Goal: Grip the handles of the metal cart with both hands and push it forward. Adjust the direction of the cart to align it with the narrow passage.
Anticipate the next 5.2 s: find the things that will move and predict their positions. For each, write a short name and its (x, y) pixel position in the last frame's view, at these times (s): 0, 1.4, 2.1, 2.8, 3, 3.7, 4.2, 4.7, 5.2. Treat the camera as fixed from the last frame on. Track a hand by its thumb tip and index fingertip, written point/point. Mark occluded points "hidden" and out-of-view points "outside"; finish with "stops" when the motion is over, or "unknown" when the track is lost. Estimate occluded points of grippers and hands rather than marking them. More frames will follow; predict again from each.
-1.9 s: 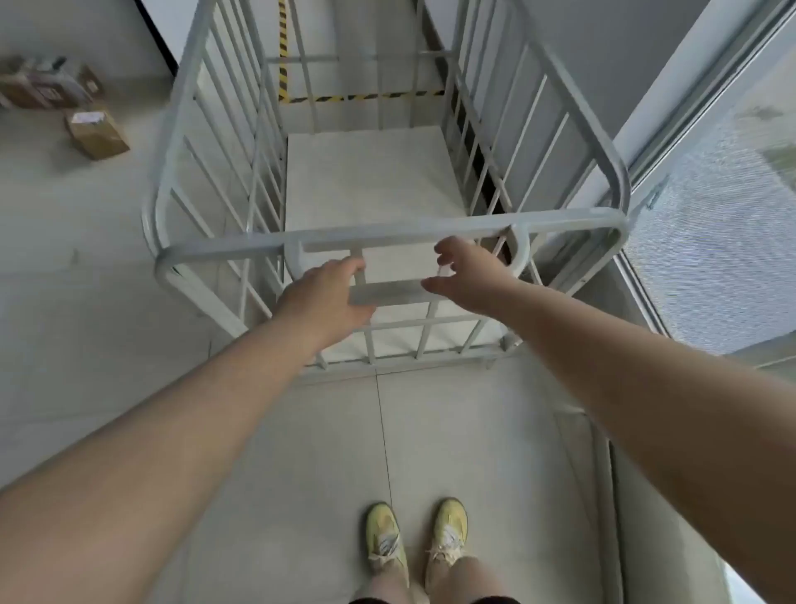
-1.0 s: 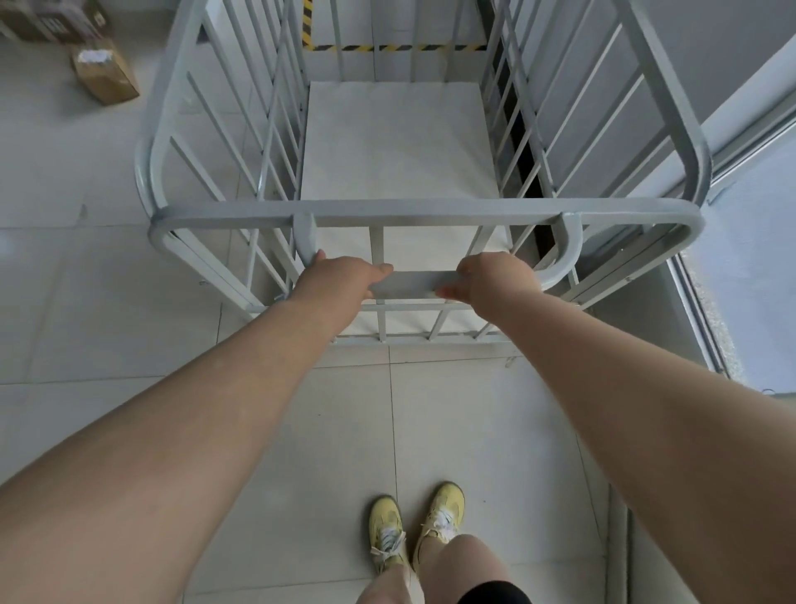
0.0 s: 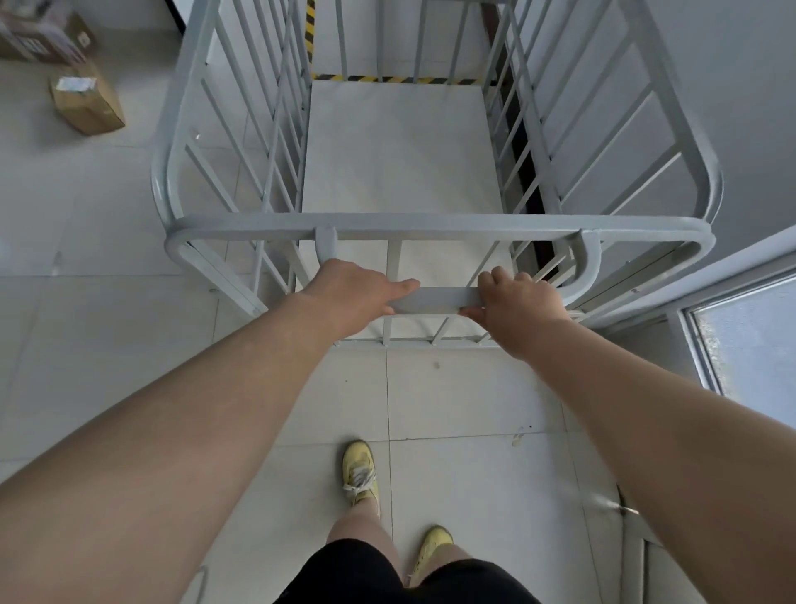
gray metal cage cart: (400, 181) outside outside outside outside outside outside outside outside
left hand: (400, 293)/(426, 266) (341, 7)/(378, 4) outside outside outside outside outside outside outside
right hand: (460, 304)/(488, 287) (408, 26)/(432, 27) outside outside outside outside outside outside outside

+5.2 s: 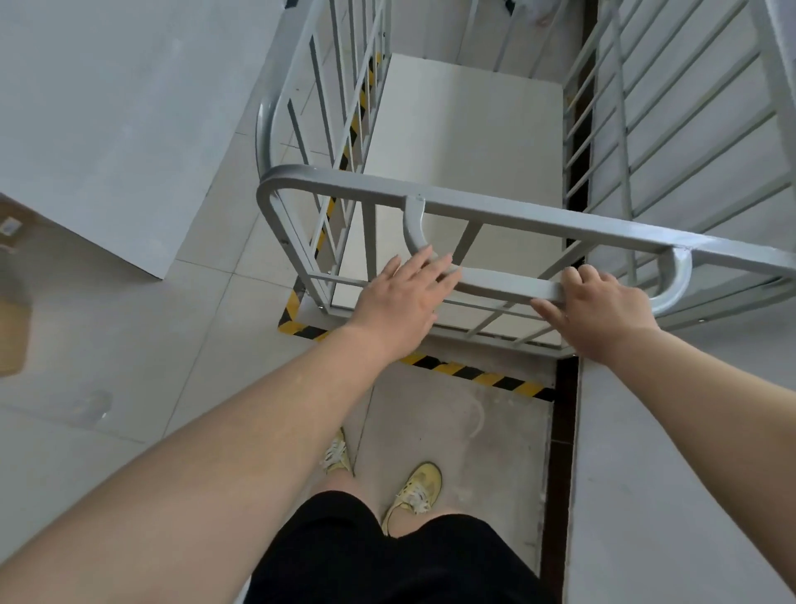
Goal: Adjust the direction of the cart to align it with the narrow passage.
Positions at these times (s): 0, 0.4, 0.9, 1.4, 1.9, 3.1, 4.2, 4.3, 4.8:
gray metal cage cart: (463, 172) (374, 160) (289, 113) (296, 44) (301, 65) (338, 13) (340, 9) (342, 7) (357, 6)
left hand: (438, 303)/(459, 254) (260, 258)/(268, 225) (136, 185)/(153, 159) (189, 68)/(216, 50) (251, 46)/(288, 19) (284, 93)/(315, 93) (298, 87)/(319, 90) (296, 87)/(317, 91) (303, 90)/(323, 94)
right hand: (533, 295)/(569, 280) (343, 230)/(381, 188) (192, 118)/(244, 79) (256, 72)/(297, 63) (275, 85)/(302, 103) (302, 125)/(312, 136) (301, 122)/(301, 126) (300, 123)/(300, 126) (308, 123)/(306, 128)

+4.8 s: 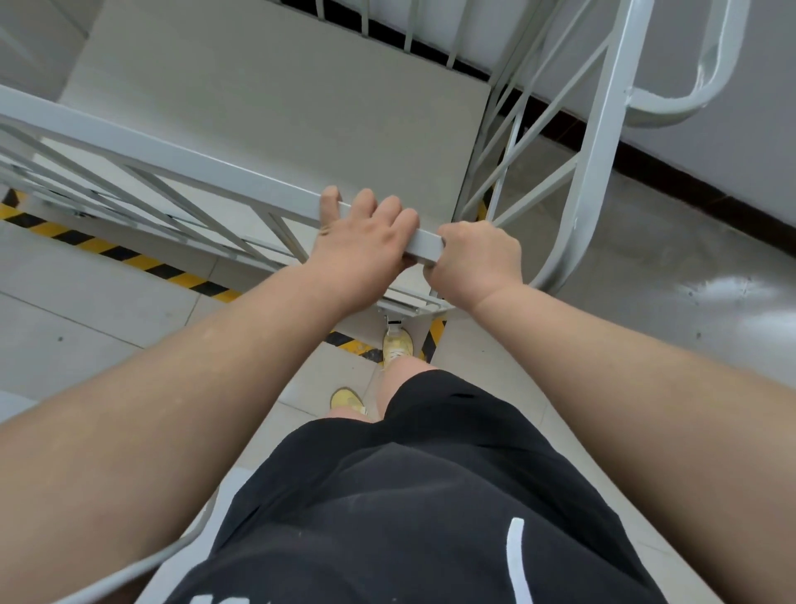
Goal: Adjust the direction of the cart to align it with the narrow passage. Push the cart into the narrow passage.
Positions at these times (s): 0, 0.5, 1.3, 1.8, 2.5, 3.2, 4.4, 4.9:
gray metal cage cart: (267, 122) (276, 153) (276, 154) (255, 166) (237, 157) (234, 148) (461, 166) (537, 115)
left hand: (415, 240)/(401, 219) (415, 238)/(398, 216) (411, 236)/(395, 213) (392, 239)/(375, 215) (392, 235)/(374, 210) (392, 235)/(376, 211) (583, 253)/(559, 212) (686, 156)/(664, 92)
right hand: (432, 251)/(437, 254) (439, 247)/(441, 248) (436, 248)/(437, 246) (416, 249)/(418, 249) (416, 244)/(421, 247) (412, 244)/(421, 250) (596, 211)/(576, 163) (695, 115)/(670, 70)

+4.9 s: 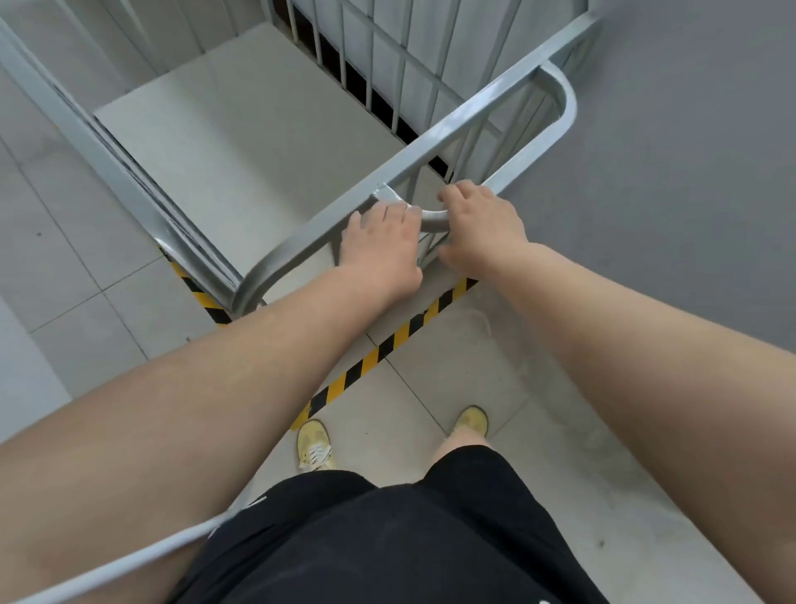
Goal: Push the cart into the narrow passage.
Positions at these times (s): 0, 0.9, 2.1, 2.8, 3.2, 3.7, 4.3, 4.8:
gray metal cage cart: (274, 162) (402, 94) (422, 118) (474, 77) (465, 68) (462, 60) (471, 58) (445, 69)
left hand: (412, 257)/(413, 203) (519, 176)/(508, 173) (444, 258)/(437, 258) (500, 181)/(500, 190) (501, 187)/(510, 192) (474, 222)/(455, 234) (541, 91)/(507, 95) (534, 113)/(509, 126)
right hand: (445, 236)/(442, 196) (541, 156)/(548, 143) (477, 223)/(474, 220) (556, 100)/(536, 98) (553, 94)/(534, 100) (524, 139)/(507, 133) (528, 90)/(504, 100) (510, 83)/(501, 87)

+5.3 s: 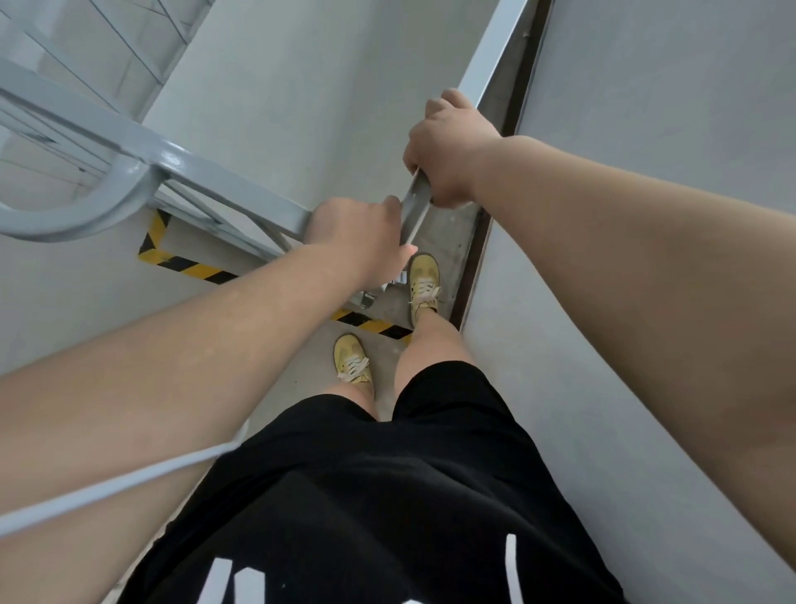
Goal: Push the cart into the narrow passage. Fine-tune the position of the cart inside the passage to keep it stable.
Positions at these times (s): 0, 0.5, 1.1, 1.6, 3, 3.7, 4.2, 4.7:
gray metal cage cart: (323, 81) (329, 72) (350, 63) (358, 35) outside (351, 38) (294, 24) outside
left hand: (410, 234)/(374, 211) (413, 236)/(376, 213) (425, 210)/(396, 187) (428, 208)/(399, 181) (411, 182)/(380, 154) (368, 208)/(321, 191) (233, 195)/(250, 132) outside
right hand: (438, 175)/(426, 178) (437, 177)/(424, 177) (434, 163)/(418, 169) (436, 155)/(417, 168) (418, 132)/(401, 149) (426, 126)/(408, 140) (252, 218)/(259, 165) outside

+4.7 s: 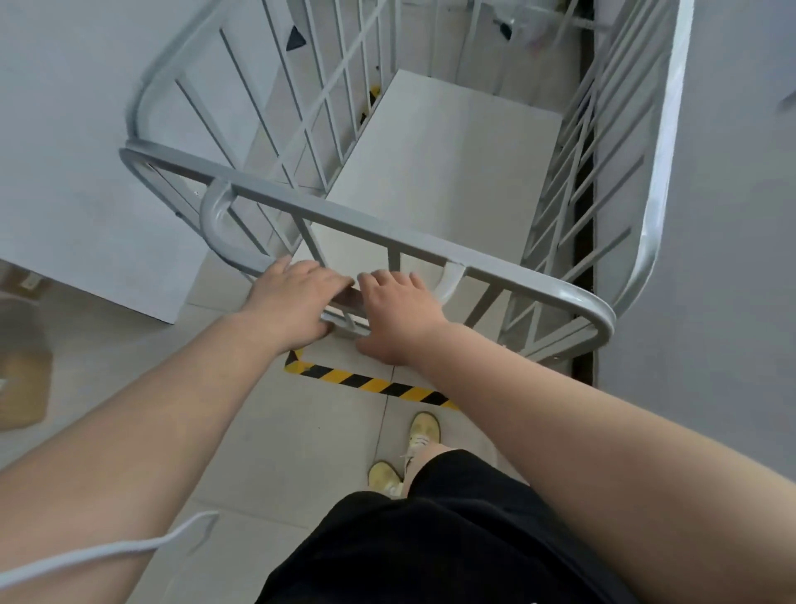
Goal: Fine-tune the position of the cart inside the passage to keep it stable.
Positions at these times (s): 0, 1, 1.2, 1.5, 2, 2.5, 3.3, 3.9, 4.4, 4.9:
gray metal cage cart: (438, 199) (303, 167) (303, 167) (303, 168) (305, 165) (311, 171) (340, 158) (375, 155) (439, 186) (445, 214)
left hand: (337, 318)/(352, 275) (253, 265)/(245, 252) (252, 262)/(245, 248) (253, 262)/(246, 248) (276, 264)/(293, 252) (274, 265)/(284, 257) (264, 283)/(274, 271) (285, 281)/(287, 275) (374, 325)/(375, 316) (382, 335)/(382, 320)
right hand: (357, 330)/(358, 279) (280, 279)/(309, 273) (285, 277)/(311, 270) (286, 277)/(312, 267) (318, 287)/(343, 286) (325, 287)/(343, 292) (320, 317)/(353, 307) (380, 322)/(386, 326) (479, 354)/(482, 354) (486, 363)/(494, 366)

